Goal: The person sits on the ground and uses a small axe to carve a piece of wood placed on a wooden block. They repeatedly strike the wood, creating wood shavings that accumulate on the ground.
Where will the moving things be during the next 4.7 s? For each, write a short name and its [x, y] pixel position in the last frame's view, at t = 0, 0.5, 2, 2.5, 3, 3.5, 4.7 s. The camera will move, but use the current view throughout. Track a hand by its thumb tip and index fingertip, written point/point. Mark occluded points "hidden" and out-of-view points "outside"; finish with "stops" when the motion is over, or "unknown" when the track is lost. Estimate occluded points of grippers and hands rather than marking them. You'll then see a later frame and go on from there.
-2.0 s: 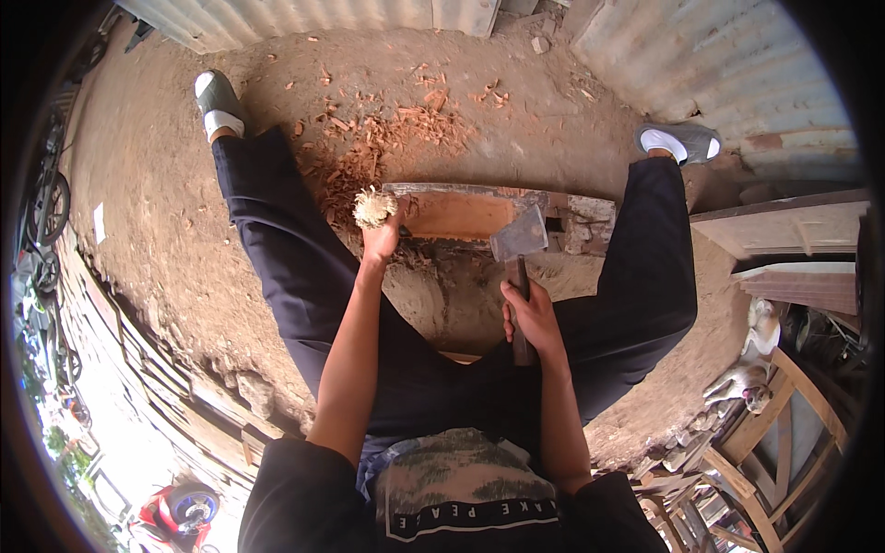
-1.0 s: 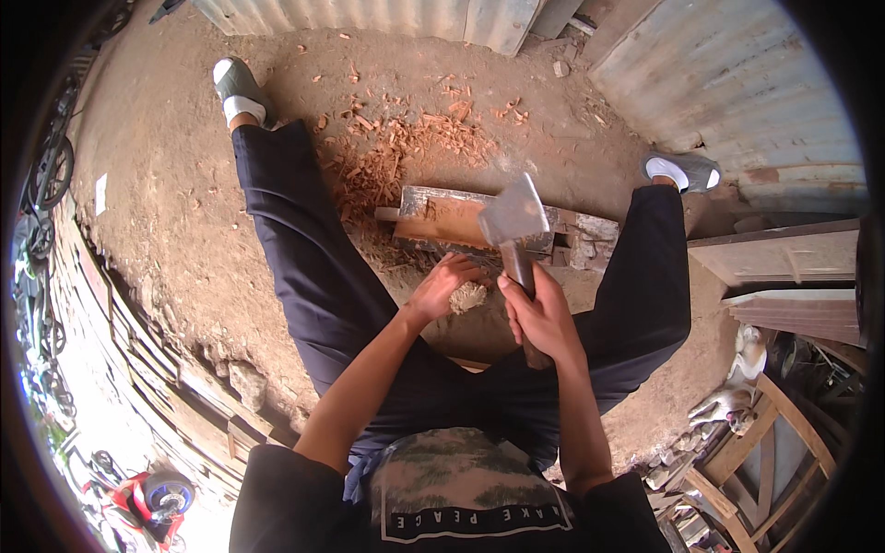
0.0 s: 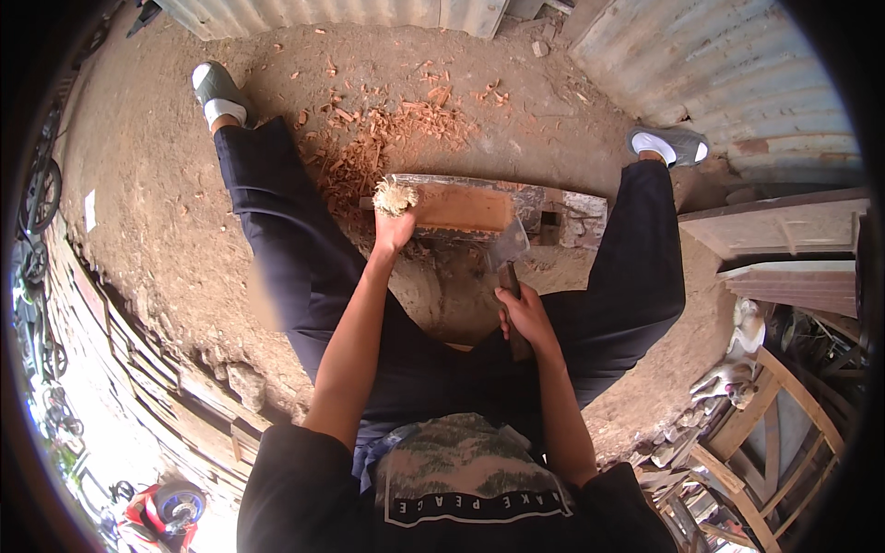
small axe with dark wooden handle: [506, 265] [451, 188] [446, 169] [480, 240] [525, 273] [532, 269] [526, 246]
chisel with frayed wooden handle: [396, 202] [401, 201] [396, 203] [448, 267] [473, 257] [473, 233] [469, 232]
left hand: [420, 188]/[416, 195] [427, 197]/[425, 193] [428, 193]/[426, 196] [455, 271]/[462, 259] [482, 272]/[487, 246] [484, 244]/[499, 217] [487, 236]/[492, 221]
right hand: [500, 287]/[500, 295] [440, 223]/[447, 217] [441, 218]/[453, 211] [479, 275]/[489, 281] [518, 301]/[518, 308] [525, 291]/[524, 297] [520, 268]/[515, 275]

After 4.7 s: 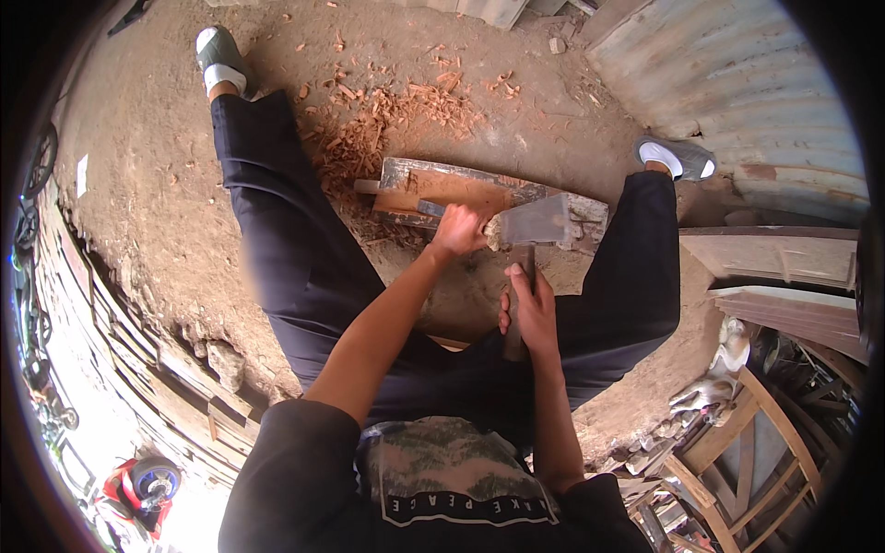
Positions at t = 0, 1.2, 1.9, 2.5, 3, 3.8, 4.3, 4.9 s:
small axe with dark wooden handle: [526, 246] [537, 253] [520, 249] [511, 250] [487, 247] [525, 251] [520, 250] [515, 248]
chisel with frayed wooden handle: [466, 224] [461, 216] [456, 215] [447, 214] [435, 217] [444, 214] [330, 143] [354, 189]
left hand: [484, 230]/[491, 215] [478, 221]/[487, 206] [473, 221]/[481, 204] [465, 222]/[474, 204] [452, 225]/[465, 206] [458, 222]/[460, 199] [350, 130]/[342, 142] [376, 177]/[366, 186]
right hand: [517, 268]/[511, 274] [522, 263]/[511, 267] [514, 263]/[504, 271] [503, 262]/[495, 270] [482, 264]/[477, 272] [516, 261]/[507, 268] [510, 262]/[501, 270] [508, 260]/[499, 269]

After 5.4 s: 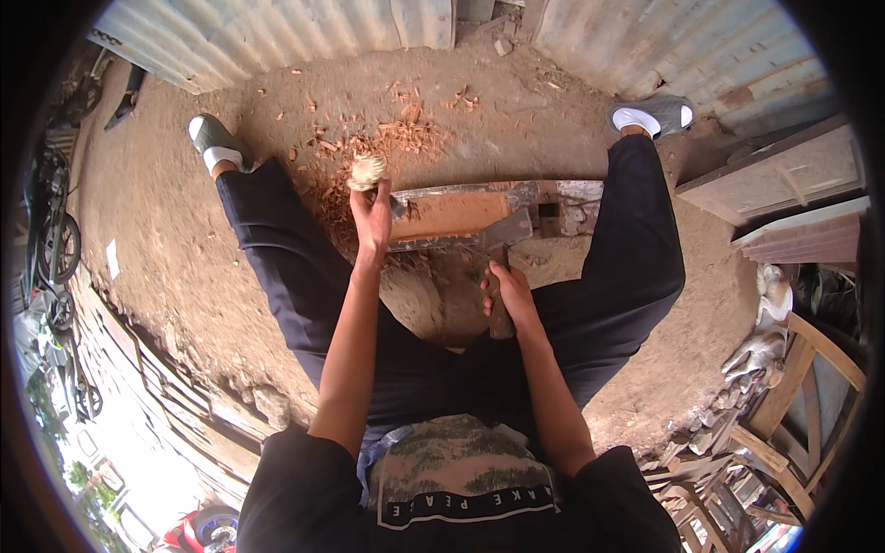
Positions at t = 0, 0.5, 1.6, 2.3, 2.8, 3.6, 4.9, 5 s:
small axe with dark wooden handle: [499, 249] [497, 248] [534, 290] [496, 269] [564, 252] [520, 229] [544, 258] [540, 260]
chisel with frayed wooden handle: [368, 181] [442, 218] [463, 235] [469, 221] [479, 201] [484, 203] [473, 208] [472, 209]
left hand: [391, 176]/[389, 174] [453, 229]/[459, 205] [472, 244]/[468, 225] [480, 230]/[479, 206] [485, 213]/[480, 190] [492, 215]/[488, 190] [483, 215]/[479, 192] [483, 214]/[479, 192]
right hand: [494, 261]/[489, 274] [490, 264]/[487, 276] [510, 313]/[513, 303] [490, 296]/[497, 285] [532, 276]/[541, 260] [509, 259]/[511, 250] [523, 287]/[529, 280] [520, 289]/[526, 283]

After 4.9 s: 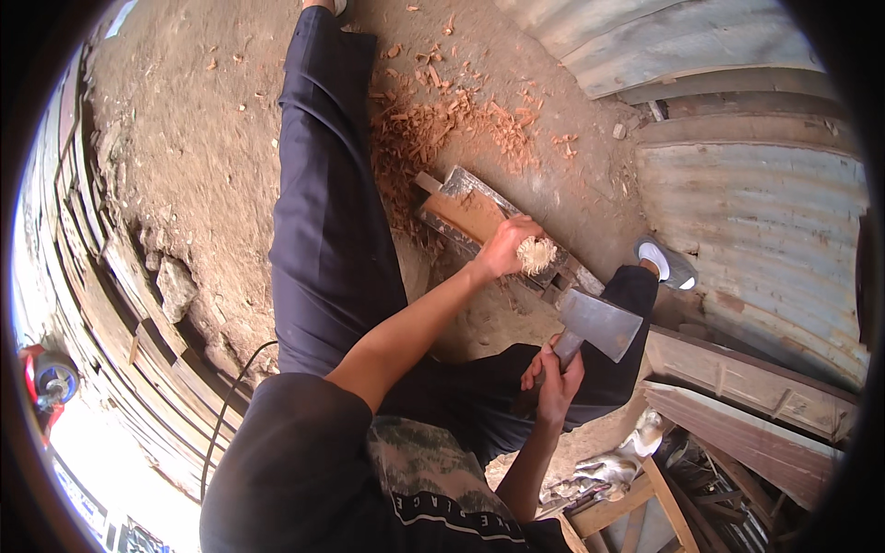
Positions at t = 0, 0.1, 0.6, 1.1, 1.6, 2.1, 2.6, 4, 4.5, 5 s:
small axe with dark wooden handle: [577, 336] [572, 335] [559, 316] [568, 317] [564, 323] [544, 286] [547, 284] [568, 306] stops
right hand: [546, 346]/[551, 343] [542, 346]/[547, 343] [543, 310]/[545, 315] [549, 325]/[543, 335] [546, 332]/[539, 345] [533, 299]/[533, 306] [536, 295]/[537, 305] [549, 314]/[542, 327] [549, 312]/[542, 324] [552, 312]/[544, 315]

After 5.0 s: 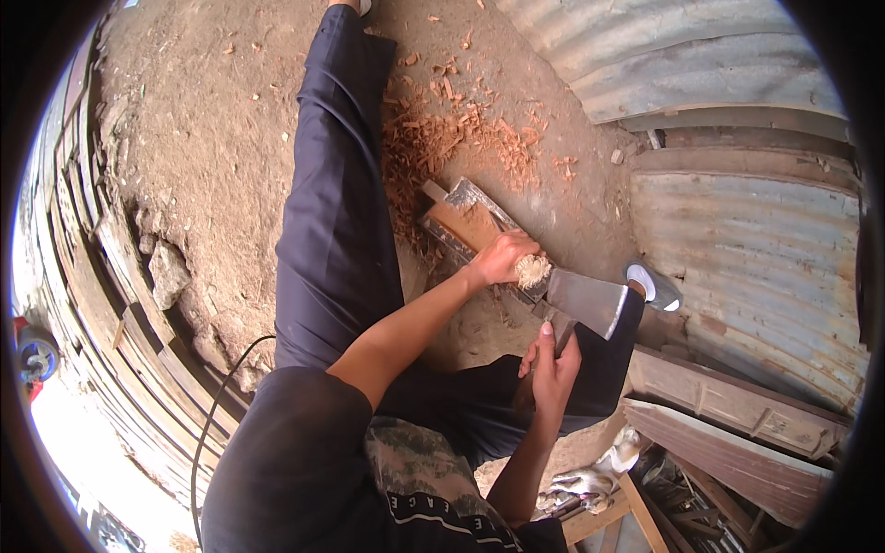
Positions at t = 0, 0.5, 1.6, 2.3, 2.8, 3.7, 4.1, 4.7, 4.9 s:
small axe with dark wooden handle: [567, 318] [573, 311] [511, 321] [511, 321] [508, 316] [556, 248] [538, 292] [568, 274] [576, 274]
chisel with frayed wooden handle: [521, 259] [521, 253] [490, 175] [469, 200] [475, 194] [482, 191] [496, 183] [490, 199] [480, 192]
left hand: [535, 271]/[539, 254] [540, 258]/[532, 252] [497, 164]/[502, 160] [502, 205]/[488, 203] [504, 200]/[497, 197] [493, 205]/[488, 186] [513, 189]/[513, 178] [507, 210]/[509, 195] [499, 209]/[505, 192]
right hand: [548, 325]/[539, 327] [553, 311]/[547, 318] [496, 333]/[493, 343] [496, 329]/[488, 341] [492, 326]/[484, 337] [545, 266]/[535, 269] [528, 298]/[521, 309] [556, 290]/[546, 307] [567, 296]/[558, 306]

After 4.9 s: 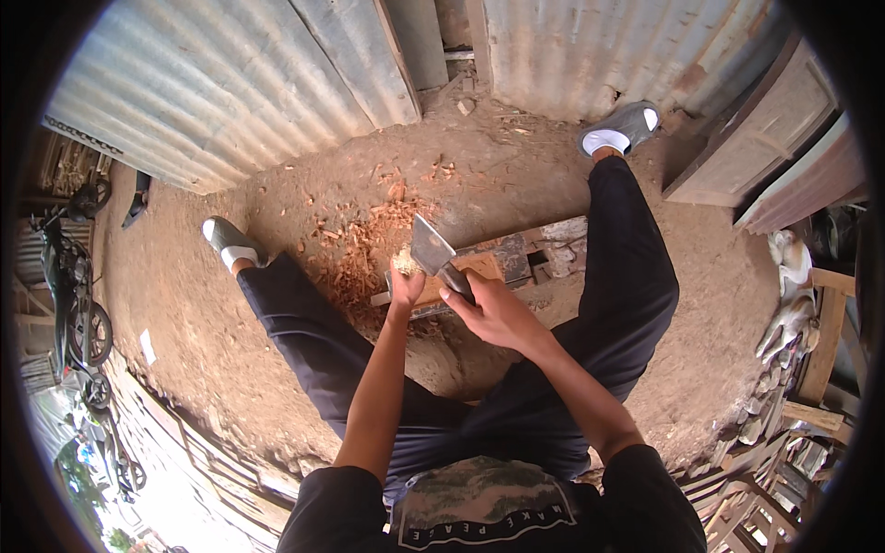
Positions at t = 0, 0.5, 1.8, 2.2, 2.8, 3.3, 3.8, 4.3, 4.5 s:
small axe with dark wooden handle: [444, 268] [496, 315] [493, 297] [501, 270] [512, 266] [485, 271] [465, 289] [455, 296] [463, 306]
chisel with frayed wooden handle: [405, 267] [459, 311] [455, 286] [447, 265] [431, 249] [413, 265] [394, 274] [405, 280] [427, 286]
left hand: [428, 260]/[420, 246] [463, 326]/[473, 310] [469, 285]/[460, 269] [458, 270]/[440, 251] [447, 251]/[438, 236] [434, 257]/[429, 256] [413, 264]/[408, 261] [413, 273]/[411, 267] [439, 279]/[440, 273]
right hand: [448, 292]/[470, 296] [495, 337]/[505, 349] [483, 316]/[491, 326] [485, 294]/[492, 291] [498, 289]/[503, 298] [473, 297]/[484, 307] [457, 314]/[469, 319] [451, 319]/[460, 322] [454, 324]/[464, 323]

